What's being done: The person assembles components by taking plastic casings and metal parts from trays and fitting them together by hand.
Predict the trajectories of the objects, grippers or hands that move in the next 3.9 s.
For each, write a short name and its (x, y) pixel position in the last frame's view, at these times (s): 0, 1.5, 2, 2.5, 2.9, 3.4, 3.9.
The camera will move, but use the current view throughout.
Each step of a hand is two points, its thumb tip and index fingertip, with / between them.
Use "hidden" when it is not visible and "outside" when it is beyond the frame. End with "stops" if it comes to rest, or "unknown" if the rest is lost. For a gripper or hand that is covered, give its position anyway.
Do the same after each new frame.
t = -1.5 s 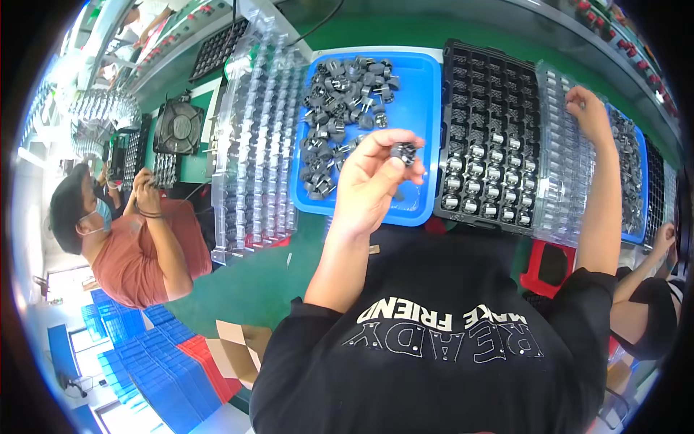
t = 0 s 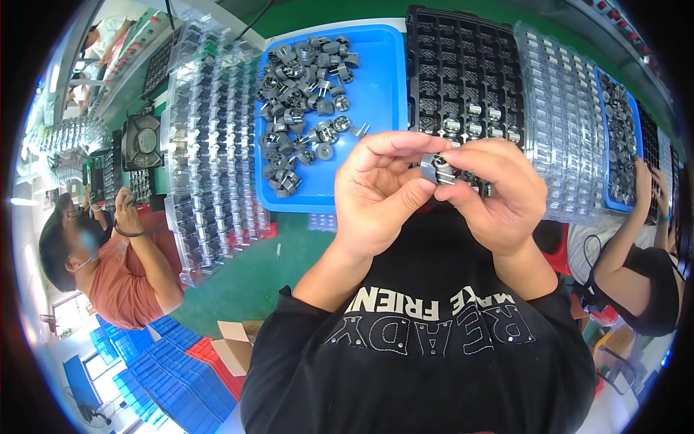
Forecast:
gray plastic plug casing: hidden (349, 152) (390, 141) (388, 135) (381, 129) (419, 169) (418, 166)
small silver metal part: hidden hidden hidden hidden (531, 84) (444, 177) (434, 174)
left hand: (430, 188)/(413, 137) (368, 151)/(362, 131) (393, 154)/(396, 125) (389, 147)/(388, 123) (369, 139)/(374, 105) (400, 178)/(427, 133) (406, 176)/(425, 137)
right hand: (432, 190)/(451, 158) (551, 62)/(553, 60) (551, 68)/(554, 59) (555, 49)/(554, 49) (539, 93)/(533, 74) (434, 193)/(445, 163) (423, 193)/(433, 160)

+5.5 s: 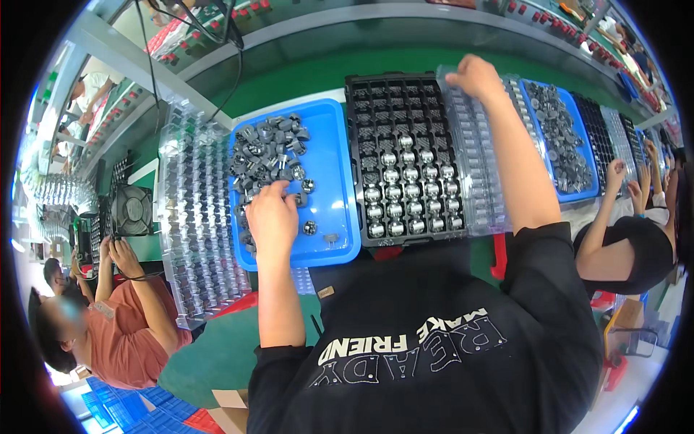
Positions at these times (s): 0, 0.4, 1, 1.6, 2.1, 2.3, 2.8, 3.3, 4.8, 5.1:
gray plastic plug casing: hidden (286, 202) (340, 185) (359, 205) (358, 211) (360, 214) (388, 152) hidden hidden hidden
small silver metal part: hidden hidden (395, 155) (371, 204) (368, 211) (371, 213) hidden hidden hidden hidden
left hand: (291, 198)/(285, 185) (288, 199)/(282, 190) (319, 184)/(340, 162) (363, 219)/(358, 177) (363, 225)/(357, 187) (364, 228)/(358, 193) (346, 232)/(264, 141) unknown
right hand: (446, 76)/(461, 74) (452, 84)/(456, 80) (401, 162)/(389, 146) (370, 216)/(370, 194) (369, 220)/(365, 199) (373, 220)/(372, 203) (400, 150)/(402, 148) (381, 164)/(383, 162) unknown

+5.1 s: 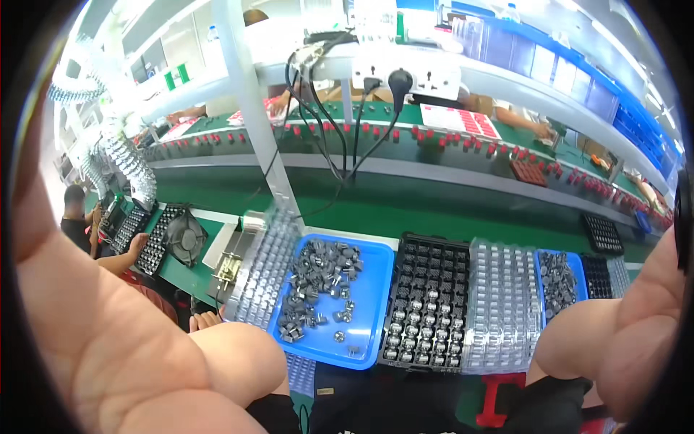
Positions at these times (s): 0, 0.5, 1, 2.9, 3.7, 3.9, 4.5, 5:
right hand: (572, 358)/(617, 271) (584, 376)/(632, 288) (592, 390)/(645, 305) unknown

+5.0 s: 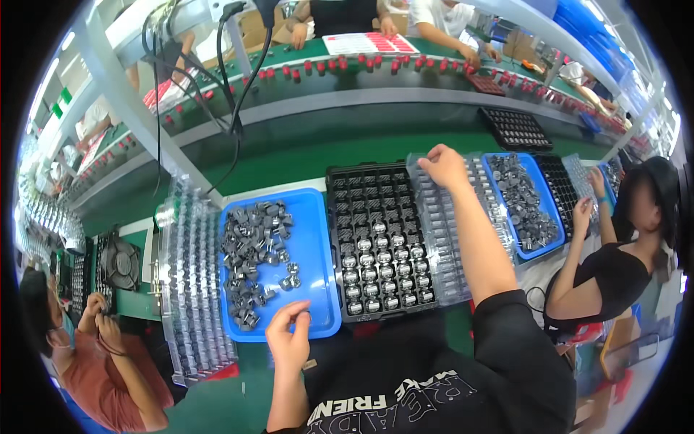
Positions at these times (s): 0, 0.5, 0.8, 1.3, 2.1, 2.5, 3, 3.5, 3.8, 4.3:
gray plastic plug casing: hidden (287, 284) (287, 288) (321, 297) (322, 308) (340, 283) hidden hidden hidden hidden
small silver metal part: hidden hidden hidden (337, 300) (331, 309) (343, 279) (354, 251) (362, 230) stops
gray plastic plug casing: hidden hidden hidden hidden hidden hidden hidden (283, 302) (287, 302) (282, 359)
left hand: (305, 314)/(303, 300) (287, 294)/(282, 267) (288, 295)/(285, 271) (315, 305)/(301, 268) (324, 319)/(300, 280) (329, 309)/(307, 281) (293, 292)/(288, 276) (286, 305)/(285, 290) (291, 308)/(290, 291) (287, 367)/(265, 346)
right hand: (422, 162)/(432, 159) (425, 157)/(426, 154) (420, 154)/(420, 149) (339, 308)/(338, 287) (331, 321)/(330, 298) (352, 285)/(355, 279) (365, 231)/(366, 228) (428, 163)/(442, 160) (428, 165)/(441, 162) (441, 168)/(441, 163)

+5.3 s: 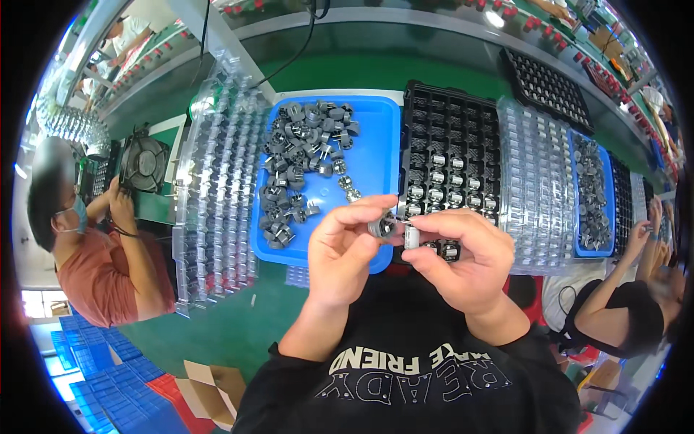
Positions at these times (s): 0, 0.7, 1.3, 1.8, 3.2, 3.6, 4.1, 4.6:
gray plastic plug casing: (383, 226) (387, 240) hidden hidden hidden hidden hidden hidden
small silver metal part: (411, 235) (400, 244) (440, 178) (457, 147) stops
gray plastic plug casing: hidden hidden hidden hidden (377, 213) (386, 233) (400, 237) hidden
small silver metal part: hidden hidden hidden hidden (418, 227) (401, 240) (407, 238) hidden
left hand: (370, 241)/(372, 207) (377, 258)/(366, 229) outside (363, 226)/(361, 203) (368, 210)/(381, 180) (384, 239)/(394, 203) (401, 250)/(398, 211) (353, 224)/(353, 203)
right hand: (402, 251)/(415, 221) (396, 255)/(409, 232) (463, 145)/(464, 145) (517, 111)/(530, 114) (414, 232)/(419, 210) (392, 254)/(402, 229) (416, 242)/(423, 237) (478, 163)/(480, 159)

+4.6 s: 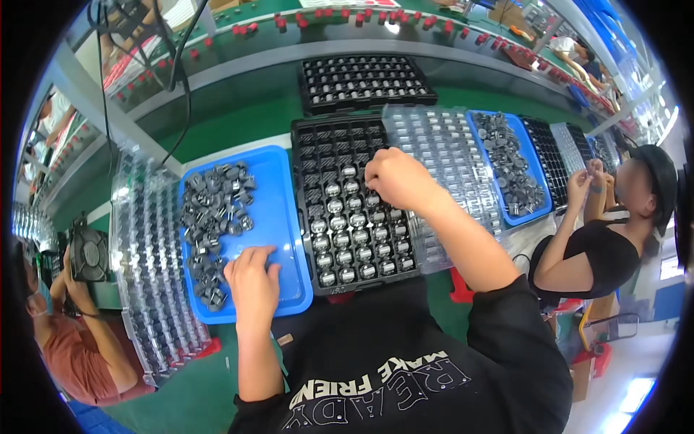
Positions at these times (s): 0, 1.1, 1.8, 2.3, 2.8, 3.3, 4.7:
gray plastic plug casing: hidden (240, 267) (286, 272) (292, 285) (331, 202) hidden hidden
small silver metal part: hidden hidden (310, 266) (304, 285) (337, 199) hidden hidden
left hand: (276, 270)/(270, 252) (242, 274)/(253, 244) (289, 289)/(281, 254) (299, 299)/(293, 266) (296, 369)/(252, 340) unknown
right hand: (377, 178)/(378, 173) (444, 124)/(445, 123) (314, 275)/(309, 254) (304, 298)/(297, 279) (343, 213)/(345, 207) (321, 208)/(320, 202) (379, 201)/(371, 191)

